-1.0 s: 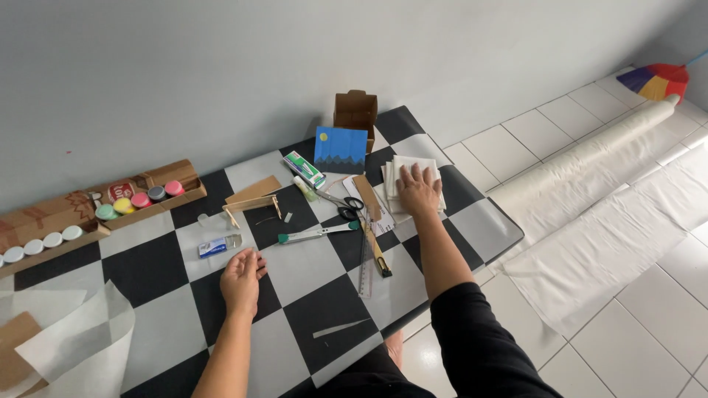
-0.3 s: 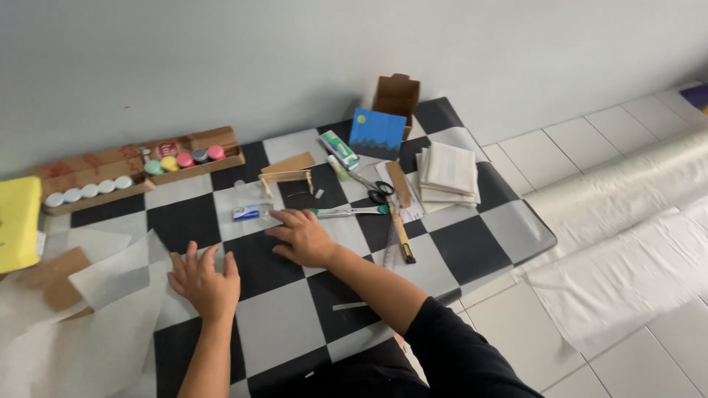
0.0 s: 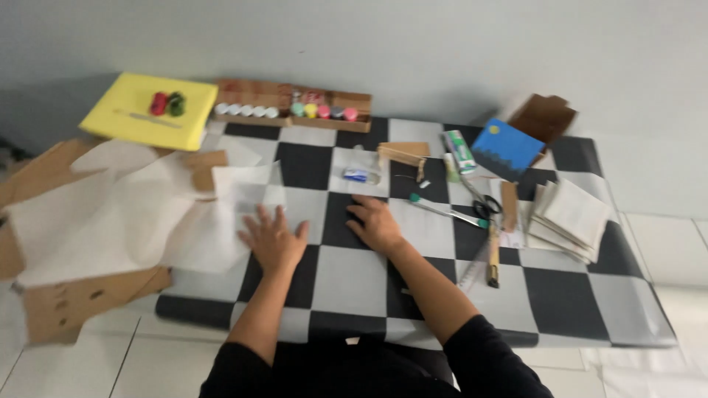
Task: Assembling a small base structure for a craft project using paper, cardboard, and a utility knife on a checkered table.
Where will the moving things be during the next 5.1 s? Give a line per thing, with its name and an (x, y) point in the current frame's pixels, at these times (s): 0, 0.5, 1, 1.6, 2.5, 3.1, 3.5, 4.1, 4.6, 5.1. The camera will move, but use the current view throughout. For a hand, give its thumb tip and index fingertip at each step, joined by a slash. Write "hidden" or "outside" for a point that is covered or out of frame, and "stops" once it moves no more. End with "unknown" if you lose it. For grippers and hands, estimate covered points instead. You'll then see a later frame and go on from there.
translucent white paper strip: (246, 199) (252, 215) (309, 213) (345, 223) (314, 248) stops
large translucent white paper sheet: (88, 227) (88, 227) (88, 227) (88, 227) (99, 256) (153, 223) (131, 223) (95, 277) (118, 252) (118, 252)
rectangular brown cardboard sheet: (39, 182) (39, 182) (39, 182) (39, 182) (39, 182) (39, 182) (39, 182) (39, 182) (26, 231) (16, 205)
small square cardboard piece: (205, 169) (205, 169) (205, 169) (205, 169) (207, 167) (242, 179) stops
left hand: (304, 226)/(278, 210) (282, 232)/(285, 226) (269, 213)/(266, 196) (286, 239)/(263, 216) (229, 205)/(204, 188) (242, 228)/(245, 217) (237, 233)/(222, 216) (2, 294)/(3, 292) (49, 275)/(11, 293) (3, 267)/outside
right hand: (349, 222)/(348, 208) (341, 221)/(341, 209) (331, 219)/(334, 203) (341, 241)/(350, 208) (329, 217)/(335, 200) (174, 219)/(171, 208) (100, 312)/(88, 294) (68, 287)/(71, 252) (90, 262)/(85, 238) (86, 286)/(77, 262)

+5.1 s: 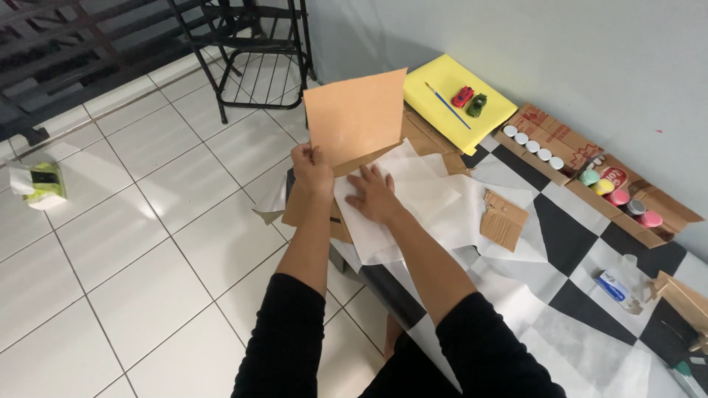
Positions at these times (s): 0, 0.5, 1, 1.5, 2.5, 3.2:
rectangular brown cardboard sheet: (356, 116) (442, 157) (590, 278) (600, 283) (625, 298) (604, 249)
left hand: (316, 149)/(309, 146) (381, 165)/(377, 156) (539, 246)/(529, 231) (543, 264)/(542, 243) (488, 259)/(484, 218) (551, 269)/(553, 252)
right hand: (345, 199)/(348, 176) (491, 180)/(490, 179) (635, 330)/(646, 314) (640, 344)/(641, 334) (680, 378)/(707, 365) (690, 381)/outside

